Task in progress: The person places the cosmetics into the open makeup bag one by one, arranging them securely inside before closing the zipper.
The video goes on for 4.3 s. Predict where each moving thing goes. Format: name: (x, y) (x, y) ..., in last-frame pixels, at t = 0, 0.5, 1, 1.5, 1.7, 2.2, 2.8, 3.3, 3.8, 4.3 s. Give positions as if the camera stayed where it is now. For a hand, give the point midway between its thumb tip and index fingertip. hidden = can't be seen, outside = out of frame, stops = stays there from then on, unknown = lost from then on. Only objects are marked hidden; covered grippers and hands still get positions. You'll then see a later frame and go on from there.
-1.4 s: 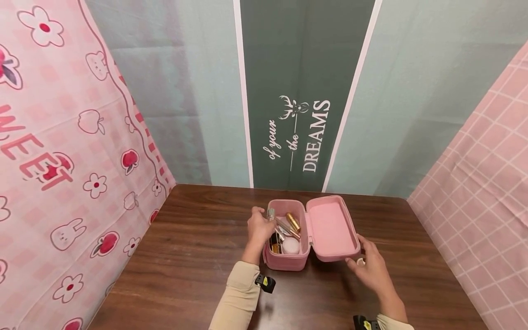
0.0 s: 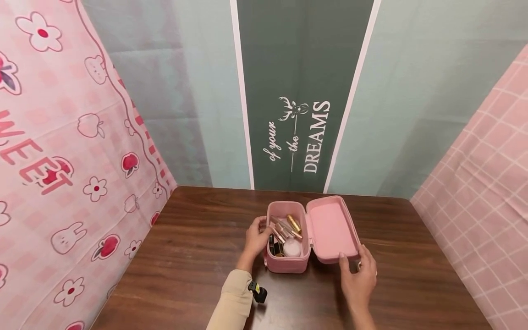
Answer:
left hand: (275, 223) (274, 224) (269, 233) (269, 241) (270, 242) (263, 233) (262, 228) (263, 234) (266, 245) (262, 241)
right hand: (359, 254) (360, 252) (360, 235) (353, 225) (353, 226) (342, 239) (329, 248) (332, 237) (330, 226) (332, 235)

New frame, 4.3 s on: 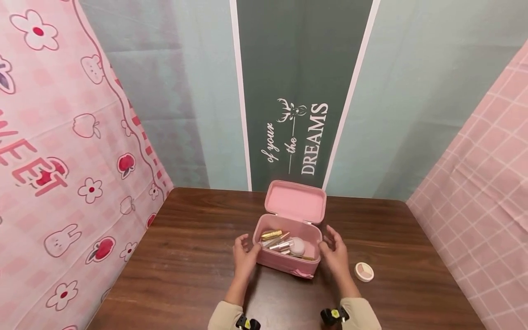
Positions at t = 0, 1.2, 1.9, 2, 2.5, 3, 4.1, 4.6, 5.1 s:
left hand: (260, 243) (265, 251) (272, 263) (270, 261) (253, 226) (253, 223) (241, 230) (239, 222) (236, 235)
right hand: (330, 237) (328, 245) (327, 235) (328, 235) (330, 248) (327, 252) (332, 239) (321, 249) (321, 236)

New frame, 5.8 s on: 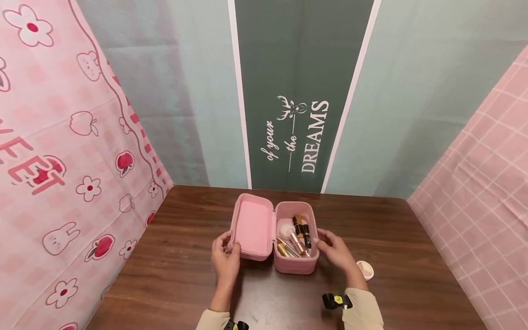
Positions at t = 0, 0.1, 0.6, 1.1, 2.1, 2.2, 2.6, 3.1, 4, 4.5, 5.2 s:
round cream-colored compact: (365, 270) (365, 270) (365, 269) (365, 269) (360, 267) (358, 264) (352, 255) (343, 238) (309, 217) (296, 214) (289, 218)
right hand: (323, 236) (328, 241) (357, 252) (375, 263) (373, 268) (370, 265) (361, 257) (352, 239) (319, 215) (304, 214) (294, 224)

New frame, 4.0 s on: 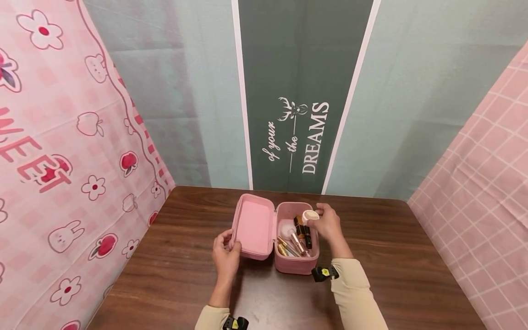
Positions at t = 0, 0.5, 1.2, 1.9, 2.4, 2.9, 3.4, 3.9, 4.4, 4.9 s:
round cream-colored compact: (310, 216) (297, 214) (290, 218) (286, 220) stops
left hand: (239, 240) (238, 240) (238, 239) (238, 239) (239, 238) (241, 241) (238, 244) (242, 245) (246, 247) (248, 249)
right hand: (320, 215) (305, 214) (294, 224) (292, 218) (295, 219) (294, 227) (304, 237) (318, 250) (317, 259) (318, 259)

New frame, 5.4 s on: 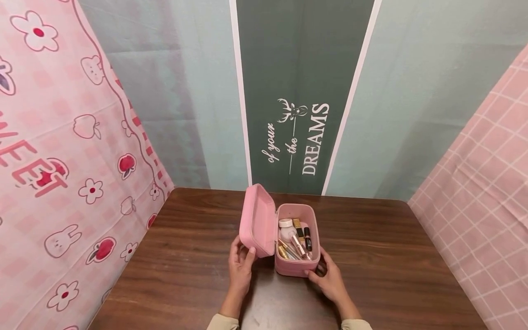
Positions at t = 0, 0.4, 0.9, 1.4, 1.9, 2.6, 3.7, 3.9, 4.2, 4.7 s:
left hand: (254, 244) (258, 240) (279, 235) (293, 240) (307, 250) (316, 255) (278, 251) (274, 251) stops
right hand: (318, 262) (319, 262) (318, 262) (319, 262) (318, 265) (320, 266) (327, 242) (321, 230) (303, 223) (291, 224)

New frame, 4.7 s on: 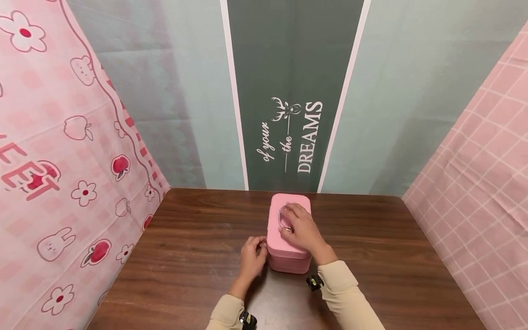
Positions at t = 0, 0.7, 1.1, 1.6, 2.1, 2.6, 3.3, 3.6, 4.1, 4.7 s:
left hand: (271, 245) (268, 249) (265, 252) (263, 251) (261, 251) (262, 251) (264, 259) (263, 257) stops
right hand: (286, 222) (286, 219) (288, 218) (286, 220) (283, 223) (285, 221) (288, 218) (288, 218) (300, 212) (301, 210)

